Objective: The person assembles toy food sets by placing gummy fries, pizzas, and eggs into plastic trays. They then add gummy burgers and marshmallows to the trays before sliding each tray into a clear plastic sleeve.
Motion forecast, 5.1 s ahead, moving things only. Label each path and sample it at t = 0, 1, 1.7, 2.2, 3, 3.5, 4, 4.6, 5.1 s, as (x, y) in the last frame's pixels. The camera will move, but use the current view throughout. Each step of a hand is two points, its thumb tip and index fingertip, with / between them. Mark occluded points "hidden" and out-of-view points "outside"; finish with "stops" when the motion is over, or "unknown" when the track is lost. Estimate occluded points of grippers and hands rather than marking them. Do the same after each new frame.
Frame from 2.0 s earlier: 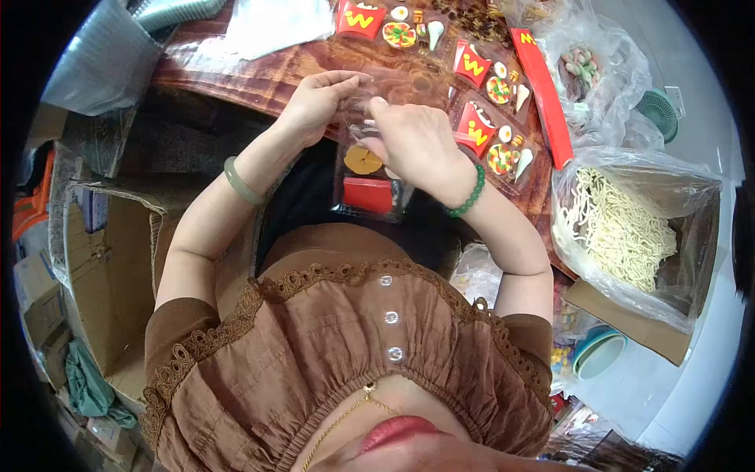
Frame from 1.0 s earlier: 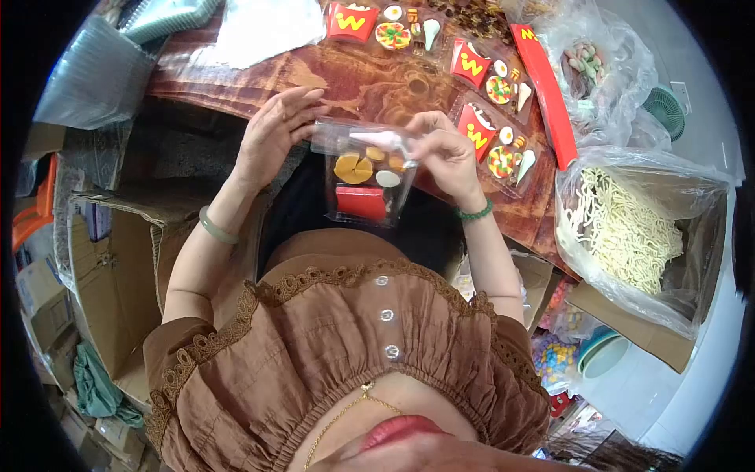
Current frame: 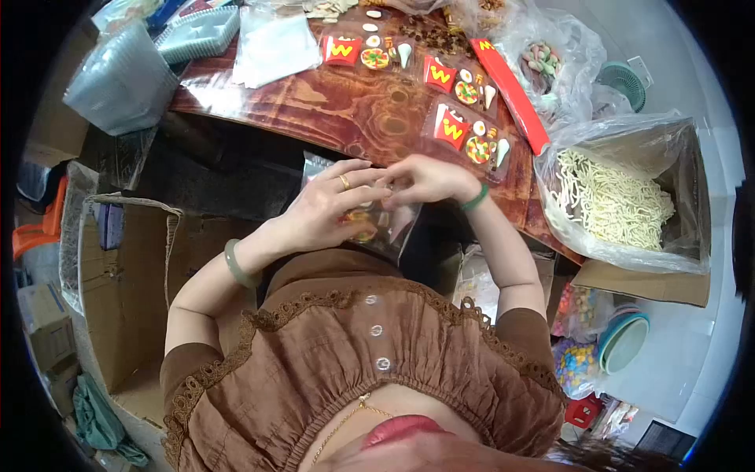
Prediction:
gummy food tray in clear sleeve: (368, 212) (353, 202) stops
gummy food tray: (368, 53) (368, 53) (368, 53) (368, 53) (358, 51) (354, 68) (355, 69) (356, 71) (353, 80)
clear plastic tray lid: hidden (183, 30) (178, 22) (334, 11) (356, 47) (351, 63) (352, 64) (353, 67) (350, 75)
left hand: (366, 227)/(385, 190) (217, 74)/(208, 48) (210, 62)/(201, 41) (269, 22)/(280, 19) (276, 75)/(273, 60) (280, 64)/(274, 62) (277, 66)/(271, 61) (289, 49)/(278, 41) (285, 59)/(283, 54)
right hand: (392, 206)/(382, 192) (198, 38)/(211, 33) (204, 19)/(207, 17) outside (361, 76)/(350, 30) (349, 93)/(350, 43) (344, 98)/(350, 47) (344, 99)/(350, 49) (349, 104)/(342, 57)

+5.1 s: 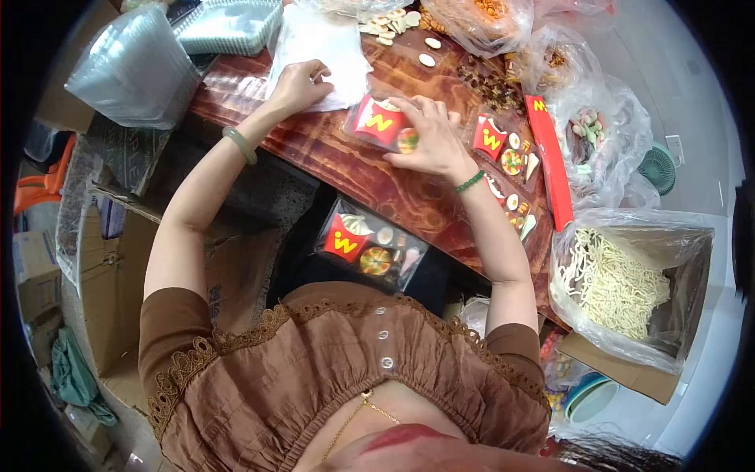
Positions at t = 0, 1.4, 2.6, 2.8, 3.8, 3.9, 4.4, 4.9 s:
gummy food tray: (401, 130) (390, 142) (381, 136) (381, 145) (375, 246) (377, 247) (375, 242) (376, 248)
clear plastic tray lid: (401, 129) (390, 141) (381, 136) (381, 144) hidden hidden hidden hidden
clear plastic sleeve: (321, 59) (324, 69) (334, 86) (362, 127) (379, 233) (380, 236) (377, 234) (377, 249)
left hand: (328, 83)/(326, 74) (340, 103)/(341, 90) (362, 131)/(361, 114) (370, 137)/(381, 114) (357, 164)/(364, 166) (363, 162)/(371, 164) (363, 163)/(373, 161) (354, 199)/(353, 195)
right hand: (392, 160)/(395, 102) (395, 167)/(382, 116) (365, 169)/(396, 99) (418, 189)/(402, 147) (442, 160)/(446, 162) (419, 165)/(424, 161) (413, 137)/(409, 136) (414, 204)/(413, 201)

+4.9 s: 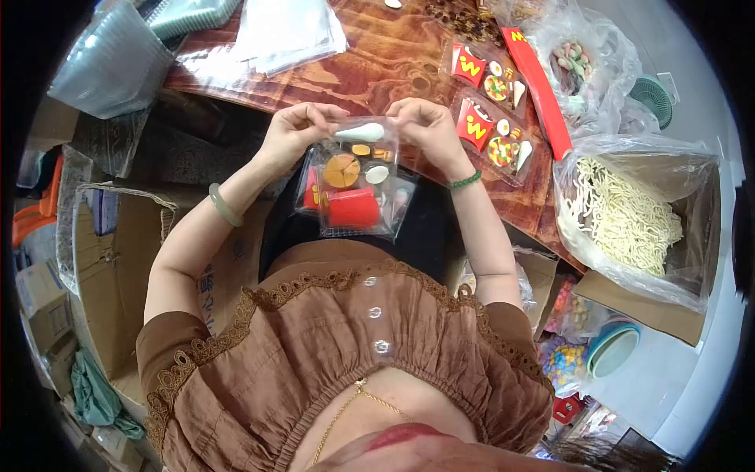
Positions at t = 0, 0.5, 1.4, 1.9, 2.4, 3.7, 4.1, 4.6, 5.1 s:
gummy food tray: (357, 177) (355, 179) (370, 206) (357, 192) stops
clear plastic tray lid: hidden hidden (205, 3) (205, 3) (205, 3) (203, 2) (200, 2) outside outside
clear plastic sleeve: (357, 176) (355, 176) (370, 206) (357, 192) stops
left hand: (329, 129)/(327, 124) (330, 152)/(334, 129) (332, 206)/(317, 163) (223, 68)/(214, 47) (208, 43)/(196, 20) (204, 46)/(194, 22) (203, 44)/(194, 20) (203, 36)/(194, 16) outside
right hand: (392, 125)/(391, 122) (402, 135)/(403, 121) (278, 82)/(274, 56) (195, 13)/(213, 1) (194, 13)/(213, 3) (195, 11)/(213, 3) (196, 11)/(206, 6) (198, 1)/outside outside

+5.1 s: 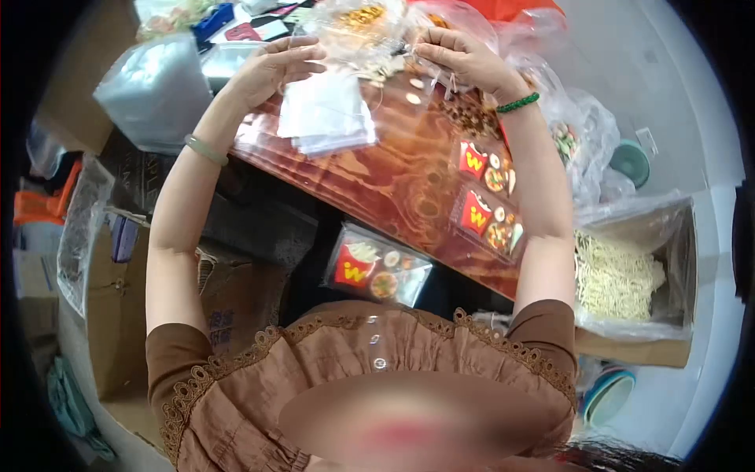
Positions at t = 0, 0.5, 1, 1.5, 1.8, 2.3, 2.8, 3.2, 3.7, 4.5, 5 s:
gummy food tray: (491, 223) (491, 223) (495, 226) (454, 217) (431, 205) (424, 203) (411, 201) (400, 185) (402, 179) (402, 173) (405, 181)
clear plastic tray lid: (366, 53) (473, 201) (485, 216) (448, 217) (427, 206) (422, 205) (406, 202) (395, 186) (399, 180) (396, 172) (400, 180)
clear plastic sleeve: (326, 109) (326, 109) (326, 109) (326, 109) (326, 109) (334, 113) (340, 117) (349, 123) (347, 120) (357, 131) (388, 162)
left hand: (302, 48)/(313, 43) (475, 182)/(473, 180) (481, 195)/(475, 191) (336, 135)/(336, 116) (342, 141)/(341, 132) (348, 131)/(342, 125) (355, 138)/(351, 135) (361, 147)/(354, 139) (365, 145)/(362, 136) (375, 185)/(385, 176) (415, 197)/(424, 188)
right hand: (418, 53)/(416, 60) (498, 253)/(531, 185) (492, 253)/(508, 196) (450, 249)/(464, 193) (426, 235)/(438, 180) (416, 232)/(426, 178) (406, 229)/(410, 174) (395, 210)/(399, 161) (401, 202)/(402, 157) (387, 189)/(412, 148) (431, 224)/(435, 191)

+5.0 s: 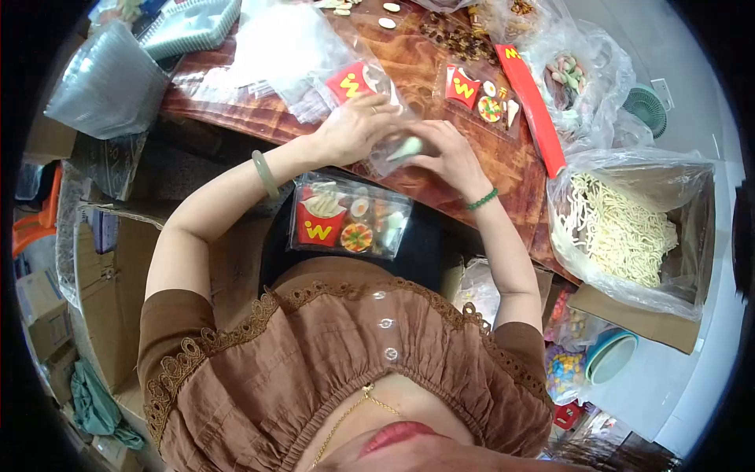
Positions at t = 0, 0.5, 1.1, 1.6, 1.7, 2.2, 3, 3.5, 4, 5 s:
gummy food tray: (375, 113) (369, 226) (356, 207) (359, 199) (360, 195) (353, 206) (401, 221) (351, 233) (363, 228) (363, 228)
clear plastic sleeve: (354, 94) (374, 203) (357, 196) (360, 187) (359, 184) (353, 205) (402, 225) (351, 232) (363, 228) (363, 228)
left hand: (388, 131)/(400, 121) (362, 121)/(389, 131) (335, 126)/(345, 121) (323, 129)/(333, 125) (317, 128)/(328, 124) (322, 163)/(324, 159) (368, 344)/(406, 344) (332, 237)/(307, 185) (334, 217)/(308, 163) (199, 45)/(188, 41)
right hand: (411, 162)/(412, 123) (433, 175)/(431, 172) (344, 123)/(345, 110) (473, 66)/(462, 66) (530, 84)/(521, 86) (401, 163)/(404, 164) (453, 223)/(414, 212) (361, 257)/(382, 208) (373, 155)/(379, 145) (185, 34)/(200, 25)

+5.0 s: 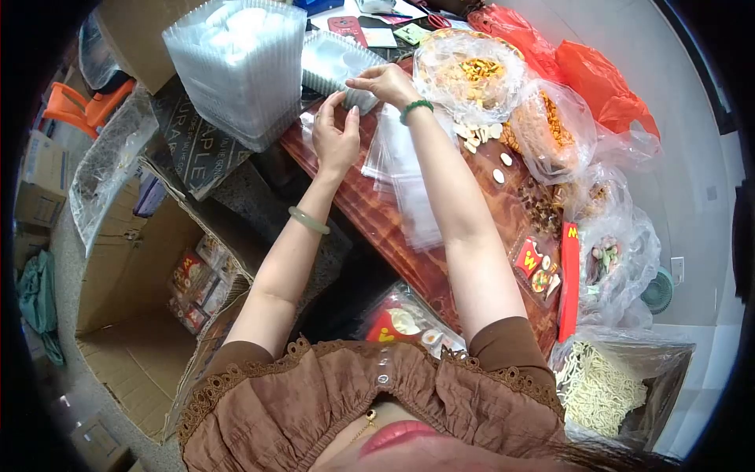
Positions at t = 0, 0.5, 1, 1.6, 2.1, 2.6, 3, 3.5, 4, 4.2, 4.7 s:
gummy food tray: (537, 269) (537, 269) (537, 269) (537, 269) (534, 269) (519, 271) (512, 274) (477, 292) (468, 278) (472, 275) (471, 256)
clear plastic tray lid: (340, 64) (345, 60) (463, 137) (534, 279) (531, 266) (518, 268) (510, 270) (472, 285) (464, 272) (468, 270) (466, 250)
clear plastic sleeve: (419, 189) (419, 189) (419, 189) (419, 189) (419, 189) (437, 183) (439, 185) (437, 182) (444, 186) (445, 188) (448, 198)
left hand: (354, 110)/(344, 95) (358, 111)/(351, 86) (429, 100)/(414, 71) (541, 265)/(536, 259) (448, 236)/(458, 214) (448, 226)/(450, 215) (457, 239)/(456, 224) (443, 231)/(444, 222) (453, 245)/(458, 235) (453, 249)/(459, 241) (455, 269)/(455, 267)
right hand: (345, 85)/(358, 82) (353, 86)/(361, 77) (534, 188)/(531, 189) (526, 320)/(560, 270) (521, 294)/(546, 253) (502, 289)/(533, 255) (493, 292)/(525, 258) (468, 319)/(486, 271) (456, 296)/(484, 250) (458, 295)/(490, 249) (453, 268)/(493, 240)

